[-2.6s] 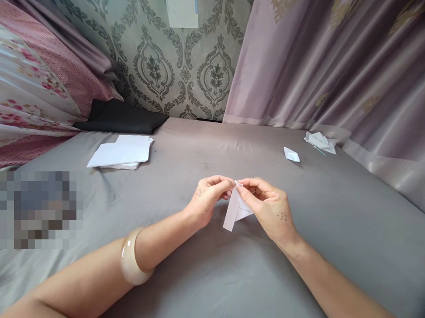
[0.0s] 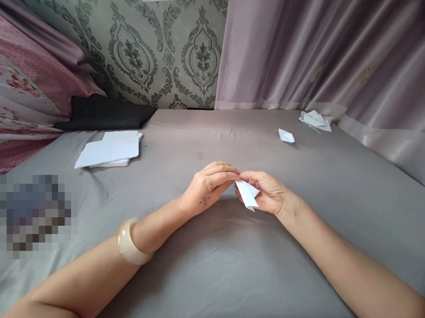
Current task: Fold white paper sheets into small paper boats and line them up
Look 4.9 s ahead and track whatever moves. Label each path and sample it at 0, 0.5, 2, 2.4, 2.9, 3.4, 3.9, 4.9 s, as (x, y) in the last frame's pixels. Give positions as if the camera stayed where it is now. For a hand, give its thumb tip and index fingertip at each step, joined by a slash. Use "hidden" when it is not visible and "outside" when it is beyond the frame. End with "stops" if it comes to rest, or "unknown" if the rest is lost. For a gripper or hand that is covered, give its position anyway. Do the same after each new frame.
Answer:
folded white paper: (248, 193) (233, 164) (237, 174) (237, 180) (237, 179) (235, 176) (236, 180) (231, 180)
left hand: (237, 182)/(244, 183) (235, 173)/(236, 175) (235, 170)/(241, 169) (235, 170)/(239, 168) (235, 169)/(239, 169) (231, 168)/(236, 167) (235, 170)/(237, 170) (230, 164)/(234, 173)
right hand: (236, 179)/(240, 179) (242, 162)/(239, 162) (240, 169)/(237, 167) (240, 169)/(238, 170) (242, 171)/(237, 172) (245, 176)/(231, 172) (239, 170)/(238, 175) (238, 176)/(230, 169)

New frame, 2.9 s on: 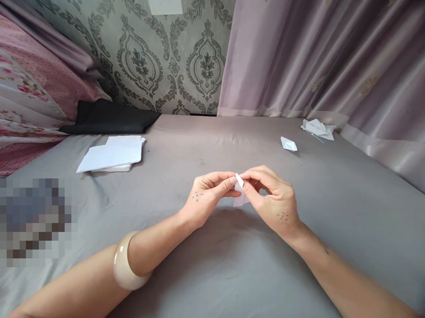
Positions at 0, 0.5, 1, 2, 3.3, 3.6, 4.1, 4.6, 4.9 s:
folded white paper: (240, 190) (238, 186) (239, 190) (233, 190) (236, 201) (235, 197) (240, 193) (239, 193) (247, 184)
left hand: (238, 180)/(242, 179) (234, 178)/(239, 177) (238, 181)/(240, 180) (233, 174)/(237, 183) (239, 177)/(236, 180) (242, 173)/(234, 178) (251, 170)/(236, 180) (249, 169)/(234, 181) (246, 176)/(241, 181)
right hand: (245, 182)/(240, 182) (248, 187)/(234, 182) (242, 180)/(240, 185) (240, 186)/(233, 179) (236, 177)/(231, 186) (235, 177)/(232, 188) (244, 177)/(247, 188) (245, 177)/(250, 188) (252, 169)/(247, 179)

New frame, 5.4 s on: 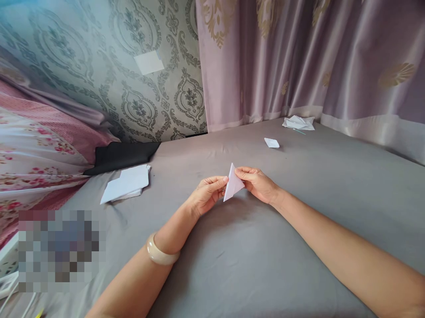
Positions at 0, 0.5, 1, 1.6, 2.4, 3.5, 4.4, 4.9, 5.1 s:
folded white paper: (232, 184) (228, 184) (219, 182) (218, 179) (223, 184) (230, 180) (235, 187) (229, 179) (229, 180)
left hand: (230, 179)/(232, 183) (232, 185)/(231, 185) (225, 181)/(225, 174) (217, 179)/(220, 174) (221, 183)/(225, 174) (229, 179)/(229, 178) (232, 183)/(234, 185) (226, 174)/(227, 178) (226, 174)/(227, 179)
right hand: (235, 170)/(236, 180) (231, 172)/(228, 178) (230, 178)/(222, 175) (227, 185)/(221, 174) (238, 187)/(231, 189) (236, 165)/(231, 171) (235, 176)/(234, 182) (233, 174)/(230, 182) (232, 177)/(230, 182)

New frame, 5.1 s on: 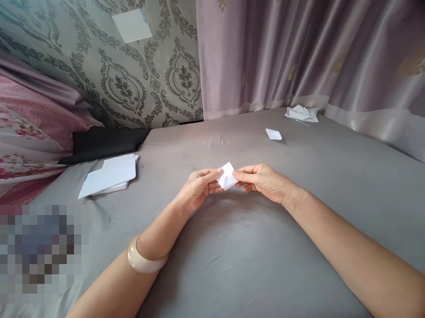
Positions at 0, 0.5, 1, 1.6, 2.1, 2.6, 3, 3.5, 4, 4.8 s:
folded white paper: (227, 177) (229, 182) (228, 184) (228, 186) (225, 187) stops
left hand: (224, 170)/(225, 175) (227, 173)/(230, 181) (230, 177)/(226, 181) (228, 173)/(223, 182) (221, 180)/(221, 184) (219, 189)/(222, 187) (220, 188)/(220, 191) (218, 195)/(219, 198) (216, 200)/(219, 204) (220, 193)/(222, 197)
right hand: (232, 174)/(228, 178) (232, 178)/(232, 184) (231, 176)/(228, 181) (227, 176)/(228, 184) (231, 183)/(231, 188) (229, 191)/(225, 186) (234, 187)/(227, 189) (242, 192)/(229, 192) (246, 196)/(237, 200) (242, 193)/(225, 190)

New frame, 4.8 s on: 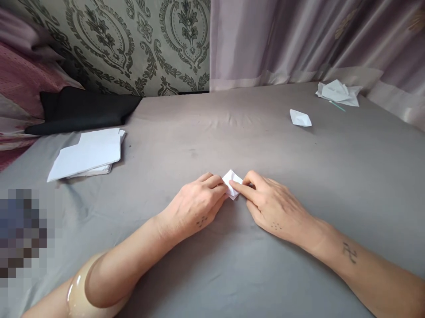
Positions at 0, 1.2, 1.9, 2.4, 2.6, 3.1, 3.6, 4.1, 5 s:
left hand: (226, 194)/(228, 196) (224, 182)/(220, 186) (218, 179)/(218, 187) (221, 178)/(216, 185) (221, 178)/(218, 181) (225, 185)/(234, 182) (224, 191)/(229, 188) (201, 176)/(216, 182) (221, 181)/(220, 183)
right hand: (253, 194)/(232, 187) (240, 177)/(238, 185) (245, 180)/(244, 188) (244, 179)/(246, 186) (243, 180)/(248, 186) (254, 172)/(248, 173) (243, 197)/(232, 192) (233, 193)/(230, 182) (230, 179)/(232, 186)

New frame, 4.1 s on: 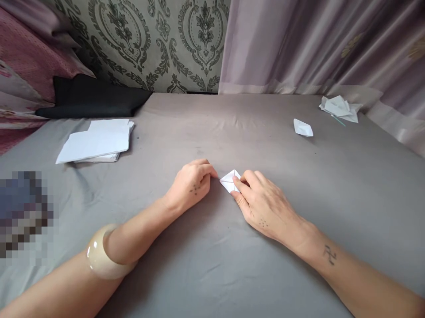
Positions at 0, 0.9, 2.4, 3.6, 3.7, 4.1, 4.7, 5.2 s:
folded white paper: (230, 181) (232, 183) (238, 176) (233, 177) stops
left hand: (206, 173)/(219, 181) (225, 179)/(224, 182) (226, 176)/(226, 177) (224, 177)/(221, 183) (224, 177)/(221, 183) (225, 178)/(221, 183) (223, 177)/(219, 181) (225, 181)/(231, 185)
right hand: (235, 192)/(233, 181) (234, 178)/(234, 185) (249, 176)/(243, 178) (243, 178)/(243, 186) (242, 177)/(243, 186) (240, 177)/(246, 185) (240, 178)/(248, 183) (242, 186)/(232, 184)

